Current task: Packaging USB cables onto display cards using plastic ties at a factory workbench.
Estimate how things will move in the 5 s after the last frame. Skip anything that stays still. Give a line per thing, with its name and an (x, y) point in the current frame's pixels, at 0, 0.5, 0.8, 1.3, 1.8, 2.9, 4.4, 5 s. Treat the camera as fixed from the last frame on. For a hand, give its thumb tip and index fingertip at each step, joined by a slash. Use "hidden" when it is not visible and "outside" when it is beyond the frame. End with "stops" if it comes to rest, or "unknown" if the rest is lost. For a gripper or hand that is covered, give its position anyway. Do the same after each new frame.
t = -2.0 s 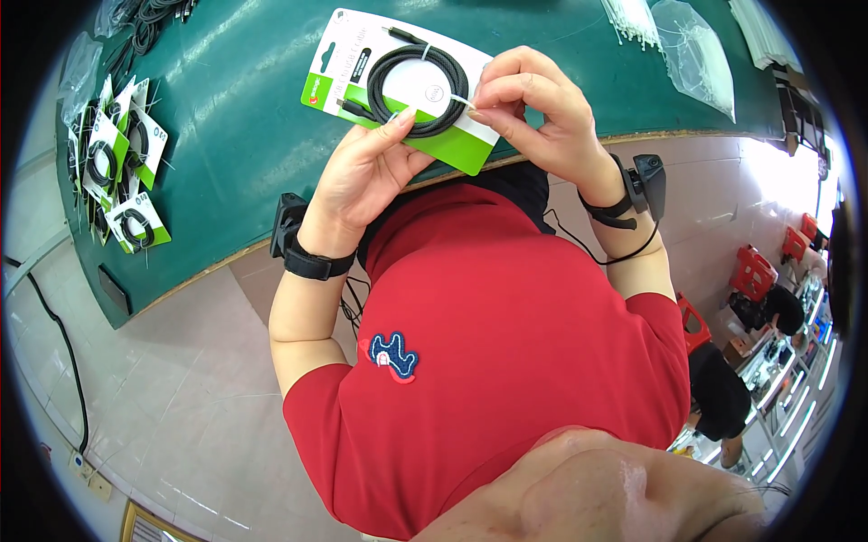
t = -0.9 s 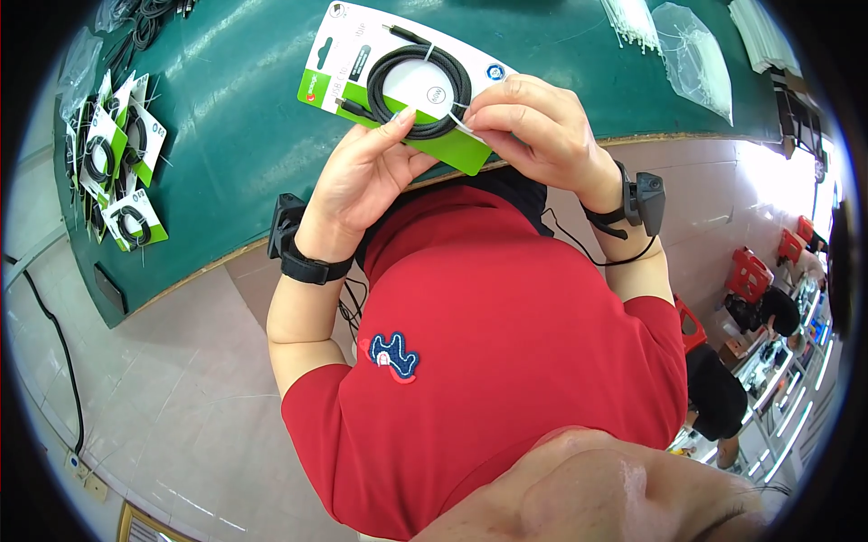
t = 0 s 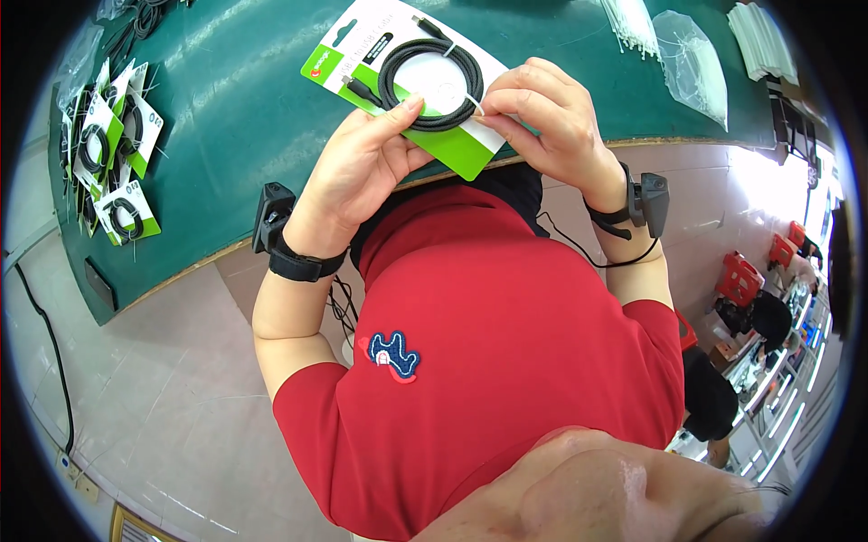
green and white display card with coiled cable attached: (410, 81) (404, 84) (409, 83) (421, 88) (425, 86) (423, 82) (87, 112) (65, 124)
white plastic zip tie: (475, 104) (468, 109) (463, 107) (433, 116) (431, 112) (465, 126) hidden hidden
left hand: (411, 97)/(441, 87) (405, 99)/(435, 89) (394, 99)/(426, 83) (372, 109)/(408, 83) (365, 104)/(410, 74) (429, 122)/(429, 87) (91, 117)/(92, 114) (126, 57)/(116, 56)
right hand: (485, 116)/(491, 106) (484, 121)/(485, 111) (494, 114)/(490, 99) (473, 129)/(460, 101) (491, 130)/(475, 101) (527, 92)/(524, 66) outside outside

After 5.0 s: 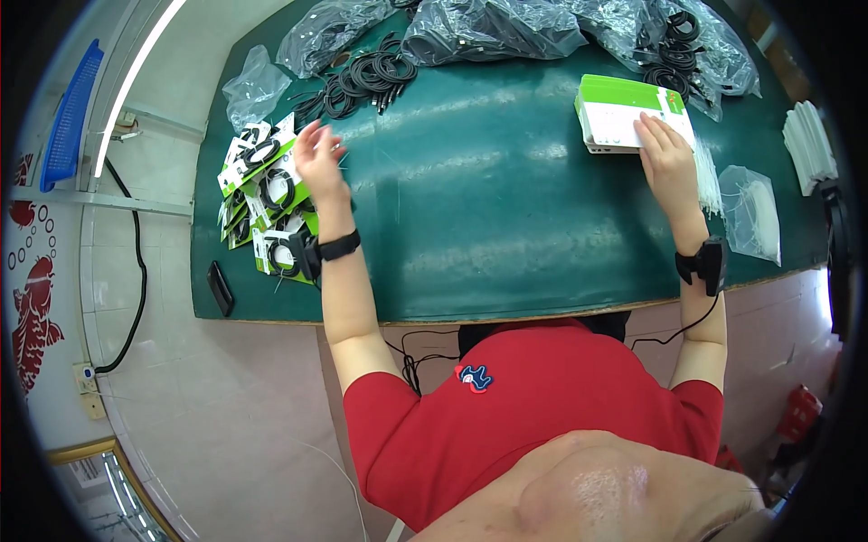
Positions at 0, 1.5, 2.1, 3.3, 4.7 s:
green and white display card: (635, 111) (598, 244) (612, 245) stops
coiled black USB cable: hidden (517, 214) (595, 293) (535, 214) (569, 258)
left hand: (325, 132)/(315, 125) (514, 252)/(515, 240) (567, 318)/(565, 313) (519, 225)/(535, 210) (541, 226)/(556, 222)
right hand: (646, 147)/(639, 119) (595, 283)/(599, 262) (603, 274)/(590, 261) (563, 263)/(564, 244) (600, 230)/(571, 249)

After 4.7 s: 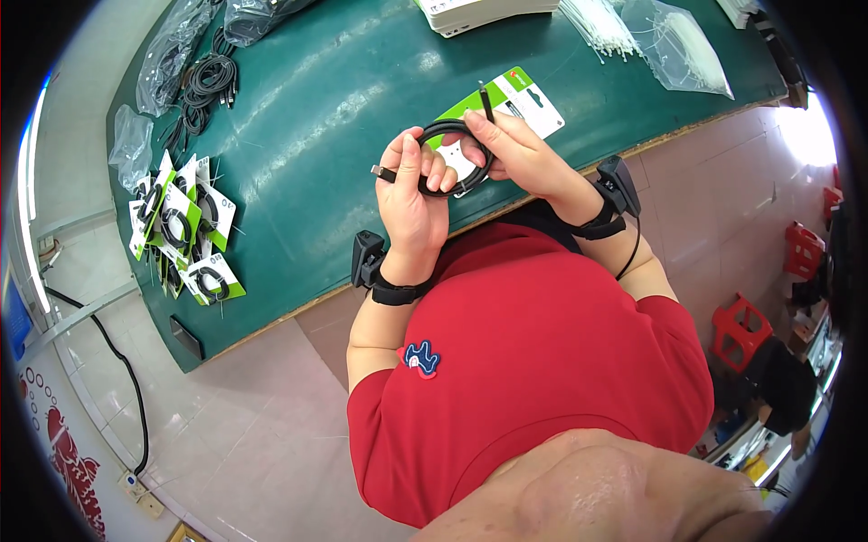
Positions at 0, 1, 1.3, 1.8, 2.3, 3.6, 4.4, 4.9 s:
green and white display card: (496, 119) (496, 119) (496, 119) (496, 119) (496, 119) (496, 119) (481, 147) (485, 178)
coiled black USB cable: (452, 157) (462, 162) (452, 168) (448, 174) (460, 157) (478, 173) (499, 115) (479, 175)
left hand: (402, 137)/(419, 125) (417, 124)/(443, 132) (390, 123)/(435, 139) (384, 122)/(433, 143) (420, 118)/(450, 122) (442, 124)/(438, 177) (498, 209)/(500, 181) (482, 226)/(486, 219)
right hand: (473, 112)/(452, 146) (477, 113)/(488, 163) (473, 116)/(478, 167) (466, 123)/(483, 172) (480, 107)/(497, 159) (523, 203)/(515, 193) (517, 151)/(521, 140) (496, 210)/(498, 202)

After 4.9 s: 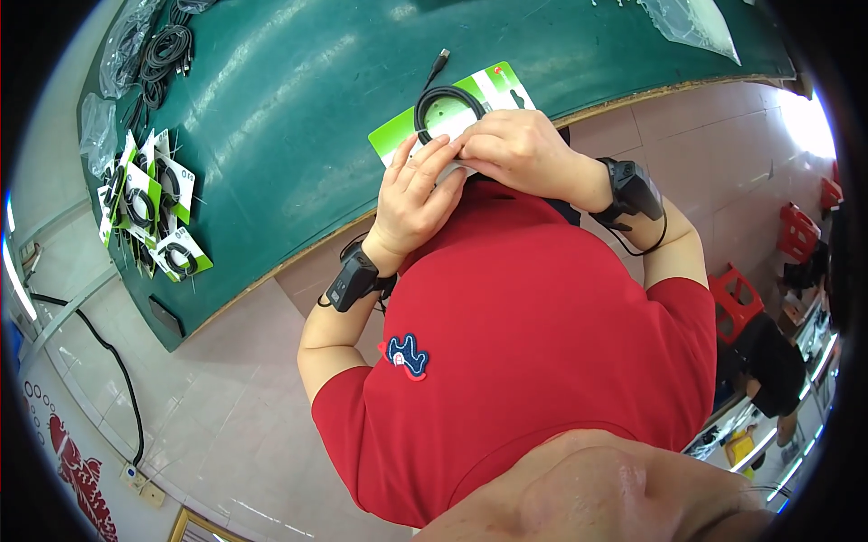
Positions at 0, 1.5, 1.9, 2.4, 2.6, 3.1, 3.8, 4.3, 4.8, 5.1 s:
green and white display card: (454, 122) (463, 119) (462, 120) (464, 124) (480, 157) (483, 173) (485, 180) (487, 185) stops
white plastic zip tie: hidden outside outside outside (515, 1) (475, 84) (467, 89) (445, 151) (457, 152) (458, 153)
left hand: (455, 176)/(458, 169) (440, 168)/(453, 158) (440, 166)/(451, 155) (407, 156)/(413, 128) (423, 164)/(428, 137) (446, 161)/(452, 144) unknown
right hand: (470, 158)/(472, 149) (599, 3)/outside (592, 6)/outside outside outside (504, 52)/(487, 56) (476, 42)/(471, 44) (464, 143)/(457, 131) (480, 157)/(475, 147) (486, 158)/(476, 151)

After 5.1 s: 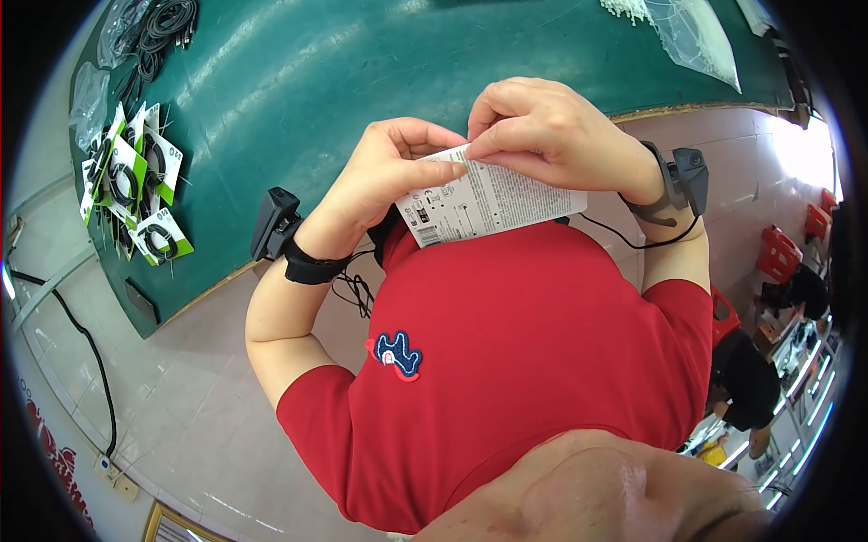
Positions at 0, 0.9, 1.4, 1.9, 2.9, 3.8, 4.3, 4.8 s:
green and white display card: (491, 190) (491, 197) (500, 193) (502, 209) (502, 214) (502, 195) (502, 193) (492, 194)
white plastic zip tie: (465, 153) (473, 164) (471, 158) (469, 151) (484, 191) (468, 164) (480, 146) (480, 154)
left hand: (463, 168)/(465, 146) (474, 171)/(465, 160) (473, 193)/(465, 177) (456, 233)/(464, 227) (467, 221)/(471, 211) (456, 201)/(449, 188) (458, 197)/(451, 182) (463, 173)/(452, 163)
right hand: (491, 161)/(484, 153) (507, 163)/(487, 166) (539, 145)/(523, 136) (503, 165)/(506, 167) (488, 186)/(492, 180) (486, 161)/(482, 154) (488, 144)/(486, 138) (502, 151)/(493, 146)

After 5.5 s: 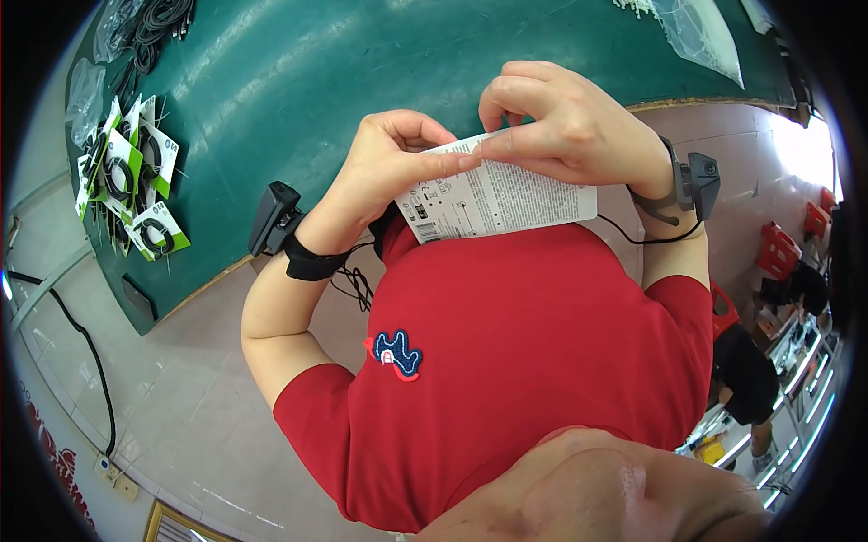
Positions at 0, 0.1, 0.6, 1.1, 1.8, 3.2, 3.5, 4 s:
green and white display card: (498, 186) (498, 185) (509, 206) (496, 188) (494, 193) (518, 219) (505, 191) (503, 189)
coiled black USB cable: hidden hidden (484, 186) hidden hidden (477, 193) (458, 158) (458, 160)
white plastic zip tie: (479, 152) (477, 150) (489, 172) (485, 157) (480, 169) (448, 156) (481, 162) (472, 166)
left hand: (471, 164)/(457, 154) (472, 165)/(458, 155) (464, 211)/(460, 199) (464, 172)/(451, 163) (471, 176)/(452, 169) (469, 230)/(473, 225) (459, 210)/(464, 208) (457, 202)/(459, 198)
right hand: (508, 156)/(488, 154) (510, 146)/(492, 142) (508, 152)/(508, 156) (528, 156)/(505, 147) (521, 173)/(494, 163) (485, 187)/(475, 176) (491, 157)/(483, 152) (497, 144)/(480, 139)

